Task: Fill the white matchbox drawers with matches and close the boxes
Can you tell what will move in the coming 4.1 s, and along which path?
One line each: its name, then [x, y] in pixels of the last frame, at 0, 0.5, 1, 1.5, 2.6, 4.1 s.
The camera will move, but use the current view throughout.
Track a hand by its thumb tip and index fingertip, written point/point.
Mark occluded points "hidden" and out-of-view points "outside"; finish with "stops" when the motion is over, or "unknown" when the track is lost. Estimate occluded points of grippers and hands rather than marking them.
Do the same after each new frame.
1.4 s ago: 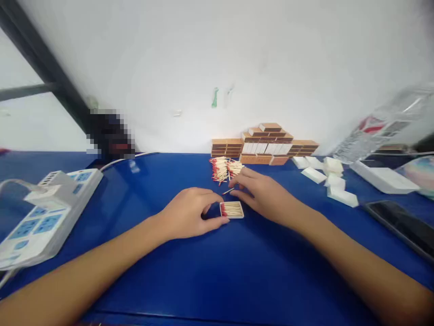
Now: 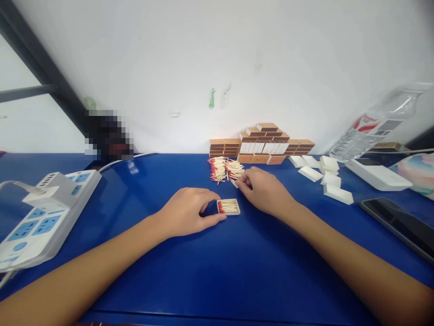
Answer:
red-tipped match: [235, 184] [237, 183] [224, 199] hidden hidden hidden
red-tipped match: hidden hidden hidden hidden [237, 175] [224, 202]
right hand: [239, 181]/[244, 188] [241, 181]/[246, 187] [229, 199]/[232, 204] [240, 180]/[242, 184] [240, 181]/[243, 184] [231, 200]/[231, 205]

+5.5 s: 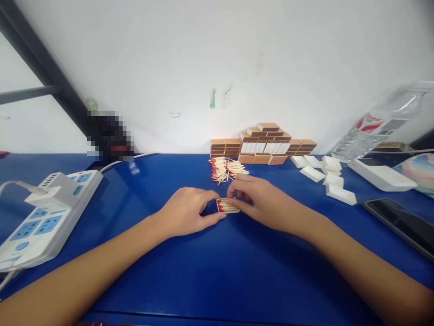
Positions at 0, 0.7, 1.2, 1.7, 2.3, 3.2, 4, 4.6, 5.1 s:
white matchbox drawer: [228, 206] [228, 207] [227, 204] [226, 202] [222, 185] [220, 180] [219, 177] [215, 180] hidden
brown matchbox sleeve: [306, 142] [306, 142] [306, 142] [310, 141] [327, 121] [239, 171] [239, 174] [228, 175] [222, 186]
left hand: [224, 215]/[220, 205] [224, 215]/[219, 205] [223, 213]/[220, 202] [222, 212]/[218, 202] [218, 196]/[214, 184] [215, 190]/[211, 175] [215, 185]/[211, 171] [220, 193]/[213, 173] [222, 206]/[220, 180]
right hand: [229, 200]/[232, 204] [228, 204]/[229, 212] [257, 167]/[260, 172] [315, 137]/[312, 147] [327, 126]/[326, 135] [246, 164]/[255, 180] [243, 168]/[251, 185] [237, 167]/[235, 163] [222, 192]/[217, 181]

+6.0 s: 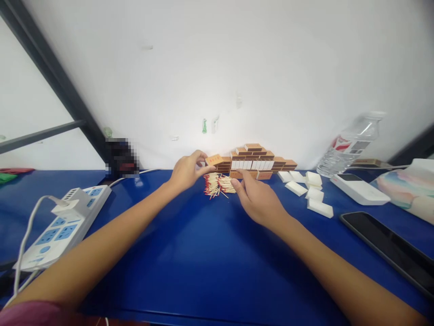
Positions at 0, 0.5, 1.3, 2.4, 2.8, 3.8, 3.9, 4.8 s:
brown matchbox sleeve: [214, 160] [223, 155] stops
brown matchbox sleeve: [279, 159] [279, 159] [281, 158] [194, 214] [187, 210] hidden hidden hidden
white matchbox drawer: [296, 188] [296, 188] [296, 188] [295, 188] [237, 197] [210, 216] stops
left hand: [213, 168]/[207, 159] [218, 163]/[217, 156] [195, 201]/[198, 196] [204, 218]/[206, 206] [197, 210]/[199, 208] [209, 224]/[208, 213] stops
right hand: [233, 180]/[236, 174] [242, 184]/[245, 189] [286, 157]/[284, 164] [294, 189]/[304, 191] [243, 204]/[245, 208] [215, 194]/[217, 194] [215, 195]/[216, 194] [219, 201]/[222, 202]

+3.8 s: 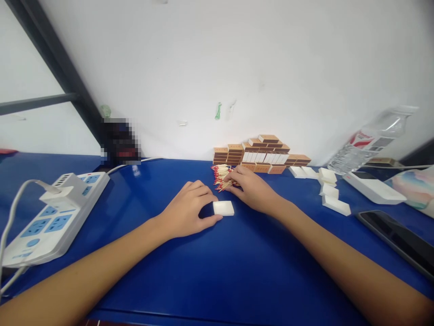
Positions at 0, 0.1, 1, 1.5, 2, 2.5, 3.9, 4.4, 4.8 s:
small bunch of red-tipped matches: [223, 186] [223, 186] [225, 192] [231, 190] [224, 207] [225, 210] [223, 213] hidden hidden
right hand: [226, 186]/[228, 186] [226, 186]/[227, 186] [230, 193]/[234, 194] [237, 189]/[242, 194] [229, 207]/[231, 208] [240, 205]/[239, 209] [232, 211]/[235, 218] [230, 194]/[233, 197] [233, 195]/[236, 200]

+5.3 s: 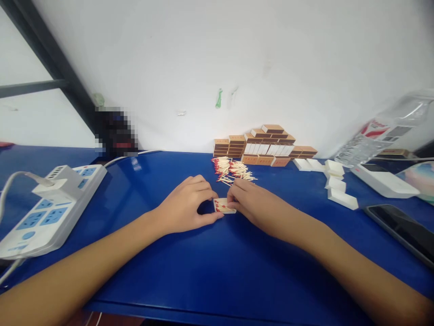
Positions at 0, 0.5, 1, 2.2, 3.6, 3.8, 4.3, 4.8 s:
red-tipped match: hidden hidden hidden [245, 194] [236, 195] [237, 196] [245, 194] [228, 203]
right hand: [235, 202]/[233, 208] [224, 203]/[227, 208] [233, 205]/[236, 212] [251, 183]/[258, 190] [239, 194]/[237, 197] [241, 192]/[241, 196] [250, 192]/[252, 193] [238, 200]/[240, 207]

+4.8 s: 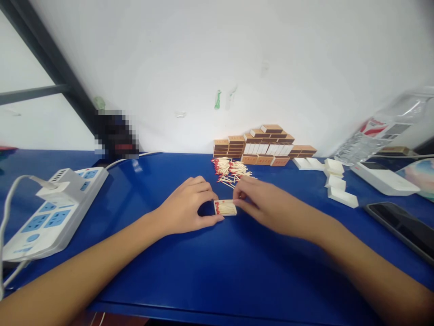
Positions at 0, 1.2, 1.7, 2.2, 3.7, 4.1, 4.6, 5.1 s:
white matchbox drawer: [225, 207] [226, 207] [227, 207] [226, 208] [223, 197] [224, 198] [224, 205] [225, 204]
red-tipped match: hidden [233, 194] [240, 195] [227, 204] hidden hidden hidden hidden
left hand: [223, 219]/[219, 206] [223, 219]/[219, 205] [224, 217]/[220, 204] [223, 218]/[220, 205] [222, 206]/[218, 195] [223, 206]/[218, 195] [223, 215]/[219, 203] [223, 213]/[219, 201]
right hand: [238, 199]/[240, 206] [239, 194]/[244, 200] [245, 192]/[249, 194] [235, 199]/[238, 203] [227, 189]/[229, 192] [231, 191]/[231, 192] [228, 202]/[232, 208] [228, 199]/[232, 205]

